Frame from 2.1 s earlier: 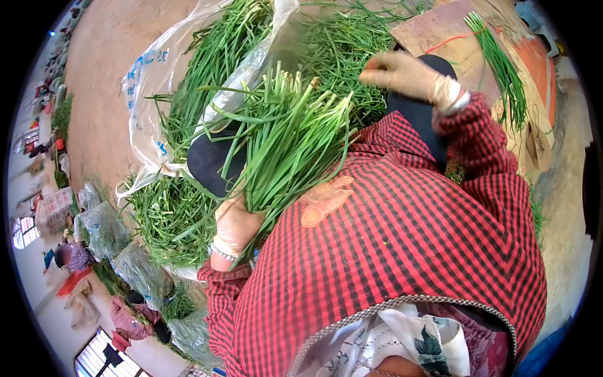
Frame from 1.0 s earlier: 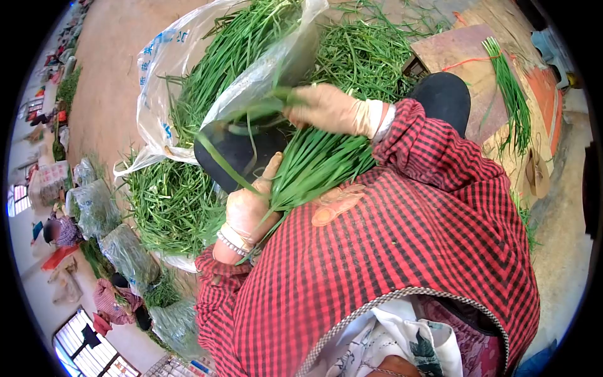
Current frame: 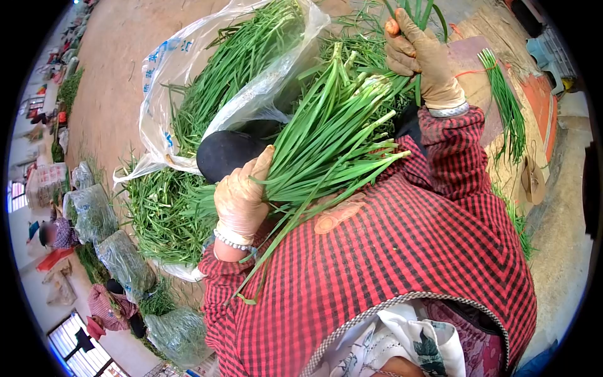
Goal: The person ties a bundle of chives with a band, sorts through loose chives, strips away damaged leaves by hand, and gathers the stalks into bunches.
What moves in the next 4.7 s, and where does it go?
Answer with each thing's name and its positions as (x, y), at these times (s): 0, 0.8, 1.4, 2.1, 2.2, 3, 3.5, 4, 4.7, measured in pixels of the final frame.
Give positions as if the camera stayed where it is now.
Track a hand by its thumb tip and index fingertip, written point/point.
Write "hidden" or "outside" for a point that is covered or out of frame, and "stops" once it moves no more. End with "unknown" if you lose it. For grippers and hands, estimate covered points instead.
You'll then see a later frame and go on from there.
large bunch of trimmed chives: (318, 141) (300, 158) (303, 162) (308, 174) (311, 174) (302, 162) (289, 156) (285, 121) (304, 119)
left hand: (258, 185)/(272, 147) (242, 198)/(255, 160) (244, 200)/(258, 162) (252, 202)/(268, 177) (256, 200)/(273, 177) (254, 203)/(256, 171) (251, 196)/(243, 162) (256, 168)/(237, 135) (265, 163)/(251, 126)
right hand: (403, 12)/(389, 30) (321, 110)/(312, 105) (327, 109)/(306, 82) (346, 90)/(354, 96) (340, 94)/(352, 92) (377, 76)/(376, 73) (325, 109)/(325, 107) (320, 62)/(319, 46) (347, 52)/(342, 52)

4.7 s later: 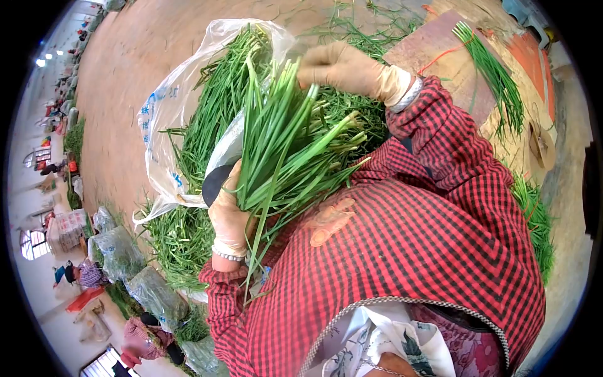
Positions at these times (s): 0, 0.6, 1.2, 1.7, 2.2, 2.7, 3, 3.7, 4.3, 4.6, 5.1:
large bunch of trimmed chives: (285, 146) (278, 160) (278, 171) (283, 174) (291, 174) (295, 175) (298, 178) (305, 178) (266, 166) (264, 164) (269, 166)
left hand: (258, 193)/(238, 163) (254, 208)/(244, 185) (267, 233)/(266, 217) (276, 236)/(276, 220) (278, 243)/(278, 228) (282, 241)/(281, 225) (280, 242)/(279, 225) (294, 237)/(293, 219) (263, 233)/(270, 231) (271, 236)/(276, 234) (271, 236)/(278, 231)
right hand: (303, 77)/(301, 77) (290, 130)/(295, 128) (322, 116)/(316, 110) (331, 152)/(328, 120) (360, 50)/(351, 49) (332, 130)/(319, 113) (321, 103)/(319, 100) (285, 101)/(286, 110) (328, 102)/(327, 94) (300, 130)/(303, 91) (343, 52)/(338, 56)

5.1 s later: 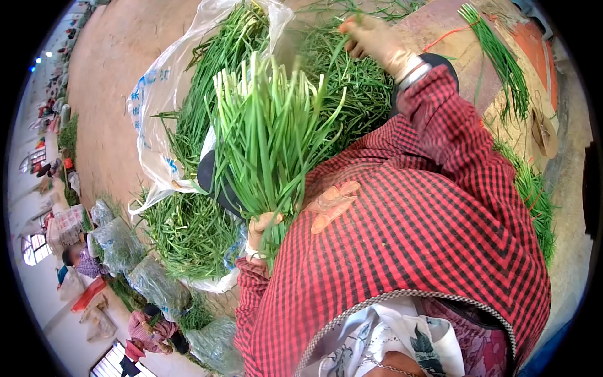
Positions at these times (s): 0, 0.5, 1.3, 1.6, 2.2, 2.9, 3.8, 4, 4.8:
large bunch of trimmed chives: (267, 146) (264, 145) (257, 149) (247, 132) (324, 47) (338, 53) (309, 96) (311, 105) (308, 133)
left hand: (271, 220)/(279, 215) (276, 224)/(279, 216) (263, 227)/(269, 226) (262, 209)/(267, 200) (363, 113)/(303, 59) (261, 66)/(264, 53) (221, 103)/(239, 63) (225, 110)/(244, 68) (232, 105)/(250, 51)
right hand: (346, 24)/(340, 28) (316, 64)/(311, 64) (326, 49)/(327, 59) (337, 99)/(322, 78) (319, 59)/(310, 59) (385, 91)/(353, 56) (351, 141)/(315, 82) (343, 104)/(318, 77) (308, 125)/(272, 118)

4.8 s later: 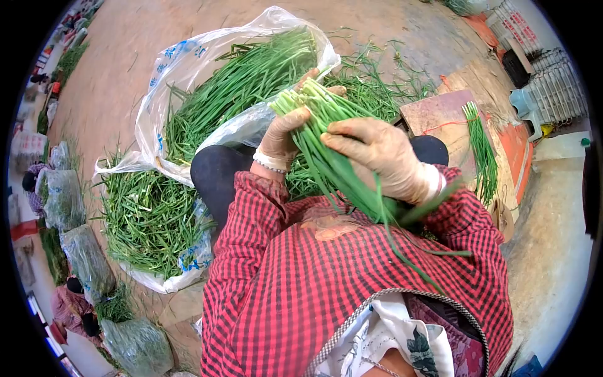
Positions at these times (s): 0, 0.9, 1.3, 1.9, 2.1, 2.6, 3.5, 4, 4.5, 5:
large bunch of trimmed chives: (347, 160) (354, 162) (359, 159) (362, 167) (361, 176) (294, 119) (309, 138) (301, 135) (389, 118) (376, 150)
left hand: (303, 109)/(319, 75) (307, 120)/(326, 85) (313, 120)/(335, 92) (305, 105)/(319, 90) (315, 106)/(325, 93) (205, 61)/(204, 53) (268, 55)/(258, 45) (281, 68)/(275, 62) (394, 72)/(355, 18) (394, 113)/(393, 80)
right hand: (348, 154)/(329, 136) (355, 71)/(357, 58) (337, 87)/(330, 77) (302, 118)/(294, 102) (308, 135)/(293, 85) (382, 139)/(376, 117) (307, 111)/(307, 104) (366, 91)/(365, 87) (353, 103)/(361, 48) (377, 126)/(337, 108)

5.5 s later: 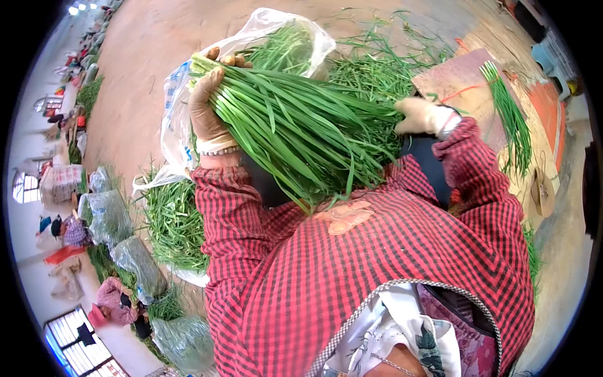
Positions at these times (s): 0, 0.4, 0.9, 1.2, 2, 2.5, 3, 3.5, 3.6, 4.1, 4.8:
large bunch of trimmed chives: (292, 123) (326, 131) (332, 129) (341, 96) (476, 101) (467, 101) (478, 115) stops
small tied bundle of chives: (510, 113) (510, 113) (510, 113) (510, 113) (510, 113) (510, 113) (520, 110) (538, 101) (516, 83) (493, 102) hidden
left hand: (223, 72)/(223, 50) (317, 71)/(304, 48) (340, 82)/(326, 55) (315, 13)/(309, 0) (463, 46)/(466, 46) (451, 101)/(448, 92) (445, 104)/(446, 85) (436, 110)/(432, 83) (437, 108)/(430, 91) (439, 92)/(436, 89) (226, 105)/(208, 90)
right hand: (396, 123)/(389, 109) (310, 69)/(296, 48) outside (323, 87)/(310, 20) (465, 90)/(472, 64) (461, 83)/(478, 64) (506, 104)/(522, 93) (526, 94)/(531, 90) (507, 82)/(510, 70) (450, 94)/(476, 68) (417, 50)/(426, 17)

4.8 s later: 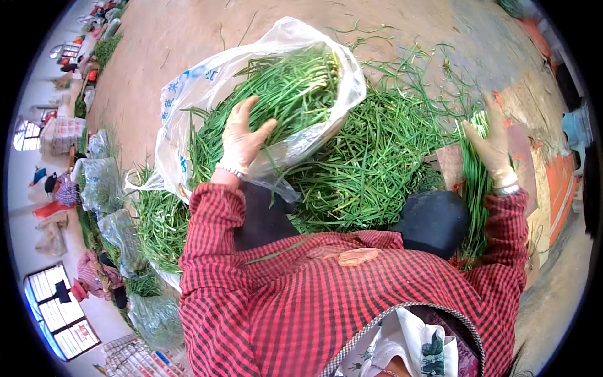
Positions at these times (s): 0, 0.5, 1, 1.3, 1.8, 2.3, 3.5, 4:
bunch of untrimmed chives: hidden hidden (267, 86) (239, 93) (245, 99) (139, 159) (423, 163) (407, 164)
left hand: (278, 124)/(260, 100) (299, 117)/(273, 76) (283, 97)/(260, 60) (236, 88)/(233, 76) (240, 102)/(228, 82) (87, 188)/(94, 151) (422, 158)/(443, 161) (445, 176)/(455, 176)
right hand: (464, 126)/(482, 98) (328, 88)/(313, 58) (275, 83)/(263, 59) (257, 43)/(268, 30) (239, 81)/(242, 68) (278, 89)/(290, 60) (421, 161)/(423, 151) (410, 178)/(418, 172)

